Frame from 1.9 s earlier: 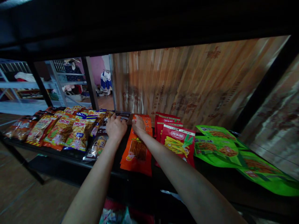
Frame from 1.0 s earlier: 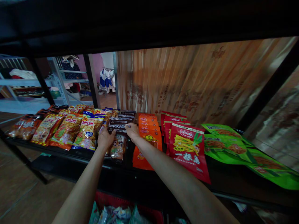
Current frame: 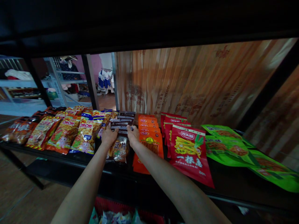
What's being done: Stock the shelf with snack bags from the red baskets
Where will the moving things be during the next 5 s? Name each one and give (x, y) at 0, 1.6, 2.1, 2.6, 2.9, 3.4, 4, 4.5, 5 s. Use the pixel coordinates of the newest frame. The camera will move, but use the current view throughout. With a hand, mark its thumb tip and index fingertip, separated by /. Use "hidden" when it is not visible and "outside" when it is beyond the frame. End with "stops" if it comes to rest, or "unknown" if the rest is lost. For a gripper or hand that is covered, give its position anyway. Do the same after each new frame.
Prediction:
right hand: (128, 125)/(128, 127) (130, 126)/(129, 128) (129, 126)/(129, 128) (128, 127)/(129, 128) (129, 128)/(130, 128) (155, 130)/(154, 125) (157, 139)/(156, 133) (157, 137)/(158, 132) (156, 136)/(154, 133)

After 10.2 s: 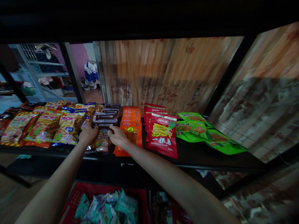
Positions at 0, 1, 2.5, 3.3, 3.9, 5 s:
left hand: (96, 125)/(92, 124) (107, 126)/(107, 120) (160, 138)/(151, 131) (160, 138)/(150, 132) (160, 138)/(150, 131) outside
right hand: (108, 131)/(109, 126) (118, 136)/(116, 128) (169, 135)/(168, 129) (166, 128)/(170, 121) (167, 129)/(170, 120) unknown

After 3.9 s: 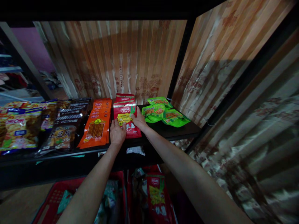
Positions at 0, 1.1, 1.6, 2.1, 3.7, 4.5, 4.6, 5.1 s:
red onion stick snack bag: (157, 197) hidden (149, 194) (145, 197) (131, 184) (132, 184) (133, 183) (129, 179)
left hand: (124, 123)/(117, 119) outside/(151, 213) outside (133, 209)/(136, 203) (123, 200)/(126, 197) (127, 203)/(127, 198) (129, 204)/(128, 198) (141, 200)/(136, 188)

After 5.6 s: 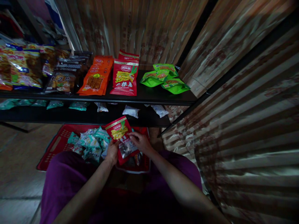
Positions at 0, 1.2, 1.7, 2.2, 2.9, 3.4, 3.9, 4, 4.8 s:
red onion stick snack bag: (122, 138) (125, 139) (127, 137) (123, 127) (129, 134) (124, 133) (123, 133) (123, 135) (122, 99)
left hand: (121, 141)/(119, 137) (117, 136)/(118, 137) (122, 143)/(121, 140) unknown
right hand: (130, 137)/(127, 135) (132, 133)/(132, 133) (134, 131)/(133, 132) (128, 141)/(127, 132) (131, 135)/(130, 135) (131, 145)/(128, 137) (131, 150)/(127, 137) (131, 151)/(126, 141) (130, 109)/(127, 109)

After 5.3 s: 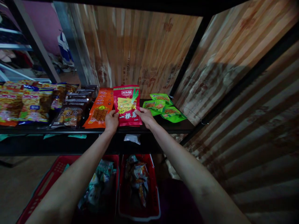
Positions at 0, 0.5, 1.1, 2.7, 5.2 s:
red onion stick snack bag: (128, 106) (128, 109) (129, 110) (130, 111) (130, 112)
left hand: (118, 113)/(119, 111) (118, 113)/(116, 108) (126, 111)/(123, 103) (134, 119)/(128, 109) (125, 108)/(120, 104)
right hand: (134, 110)/(133, 109) (134, 112)/(133, 112) (136, 112)/(134, 113) (137, 108)/(141, 102) (138, 108)/(139, 109)

